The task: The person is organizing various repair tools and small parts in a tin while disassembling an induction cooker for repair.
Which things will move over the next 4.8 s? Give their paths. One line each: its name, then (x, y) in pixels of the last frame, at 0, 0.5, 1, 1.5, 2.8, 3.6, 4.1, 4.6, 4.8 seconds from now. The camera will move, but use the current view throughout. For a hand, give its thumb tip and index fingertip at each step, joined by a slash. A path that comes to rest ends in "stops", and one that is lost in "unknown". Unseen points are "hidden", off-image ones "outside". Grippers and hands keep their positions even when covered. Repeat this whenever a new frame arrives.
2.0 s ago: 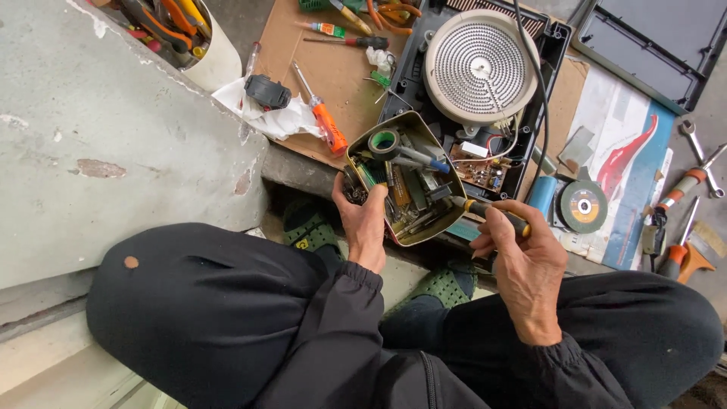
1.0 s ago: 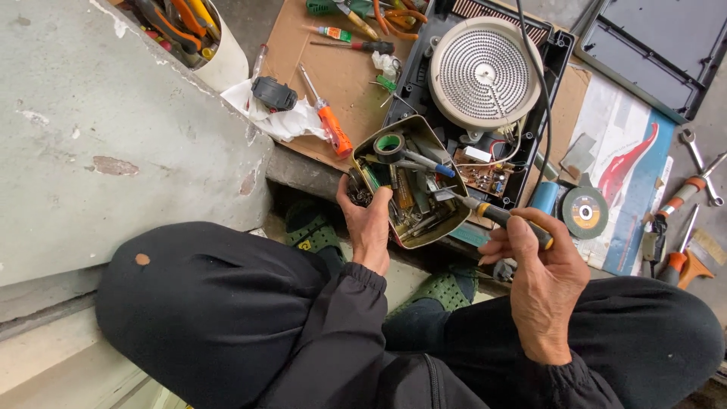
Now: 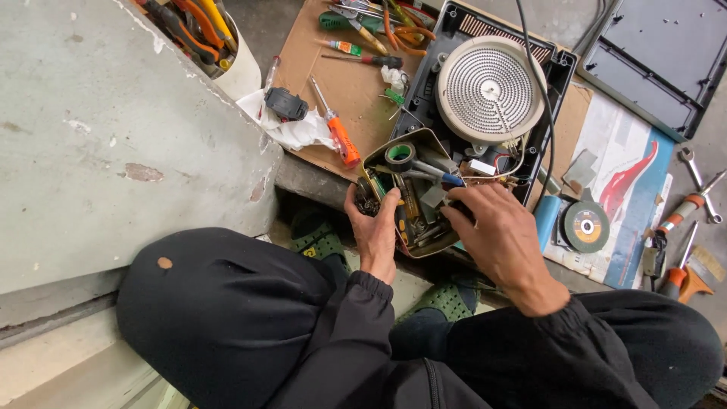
open rectangular metal tin: (413, 191) (423, 193) (424, 193) (425, 193) (430, 191) (426, 185) (430, 179) (429, 176) (424, 176)
yellow and black screwdriver: (401, 220) (406, 218) (408, 218) (410, 216) (420, 209) (412, 208) (414, 205) (412, 209) (409, 207)
small black rectangular part: (453, 204) (471, 232) (469, 224) (477, 223) (596, 151) (560, 156) stops
bunch of blue and gray pens: (432, 173) (429, 192) (431, 191) (431, 189) (442, 185) (432, 182) (436, 177) (418, 181) (427, 183)
left hand: (398, 186)/(353, 185) (408, 186)/(360, 182) (411, 186)/(363, 182) (413, 186)/(366, 182) (411, 190)/(377, 179) (403, 183)/(368, 178) (409, 185)/(369, 175) (416, 181)/(364, 175) (413, 180)/(361, 173)
right hand: (445, 211)/(450, 198) (495, 222)/(478, 212) (491, 233)/(485, 214) (499, 230)/(491, 211) (625, 150)/(619, 133) (477, 227)/(476, 218) (486, 224)/(484, 212) (430, 195)/(434, 173) (430, 199)/(442, 198)

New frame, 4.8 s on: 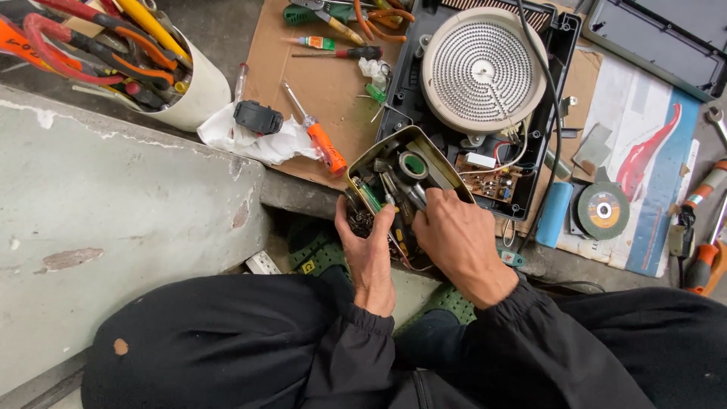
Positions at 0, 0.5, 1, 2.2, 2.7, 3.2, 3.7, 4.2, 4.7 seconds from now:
open rectangular metal tin: (410, 193) (416, 198) (414, 197) (424, 198) (429, 203) (428, 199) (422, 202) (411, 193) (413, 201)
yellow and black screwdriver: (398, 231) (401, 229) (400, 223) (412, 222) (417, 225) (418, 226) (409, 228) (397, 224) (397, 226)
bunch of blue and gray pens: (417, 195) (457, 227) (439, 209) (582, 182) (674, 169) (588, 191) (559, 214) (546, 207) (546, 207)
flat dark green tweezers: hidden (416, 196) hidden (437, 199) (442, 204) (442, 201) (432, 202) (415, 191) (455, 223)
left hand: (397, 204)/(342, 195) (389, 213)/(349, 196) (390, 209)/(348, 194) (396, 204)/(362, 192) (401, 208)/(366, 196) (397, 206)/(368, 192) (401, 191)/(353, 189) (385, 195)/(343, 194) (382, 198)/(345, 193)
right hand: (422, 214)/(436, 209) (467, 244)/(478, 256) (466, 226)/(445, 225) (611, 200)/(584, 188) (707, 196)/(675, 175) (595, 210)/(585, 198) (541, 205)/(544, 184) (425, 218)/(434, 205) (477, 233)/(469, 221)

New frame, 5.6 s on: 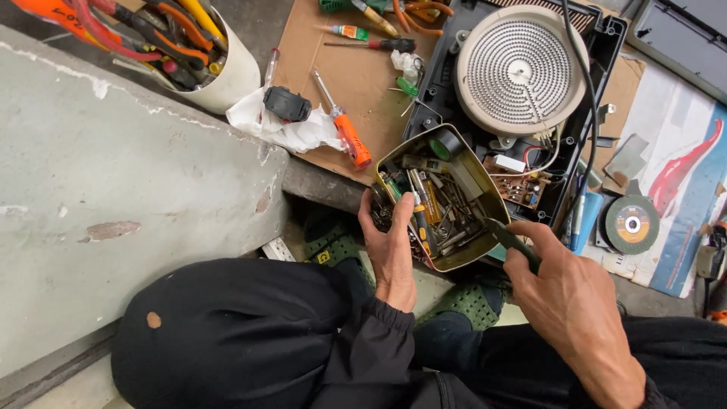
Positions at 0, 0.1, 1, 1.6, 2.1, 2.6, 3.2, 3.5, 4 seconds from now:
flat dark green tweezers: (511, 242) (512, 242) (511, 239) (485, 237) (431, 230) (453, 230) (481, 231) (463, 226) (446, 211)
left hand: (405, 202)/(371, 190) (405, 202)/(371, 191) (400, 203)/(368, 189) (392, 200)/(370, 190) (402, 184)/(366, 186) (388, 199)/(376, 193) (386, 197)/(377, 191) (389, 196)/(380, 189) (421, 210)/(368, 193)
right hand: (515, 258)/(517, 231) (516, 257)/(519, 229) (516, 251)/(510, 231) (491, 248)/(482, 234) (438, 238)/(430, 220) (454, 227)/(461, 202) (479, 239)/(478, 217) (465, 237)/(460, 216) (459, 227)/(452, 211)

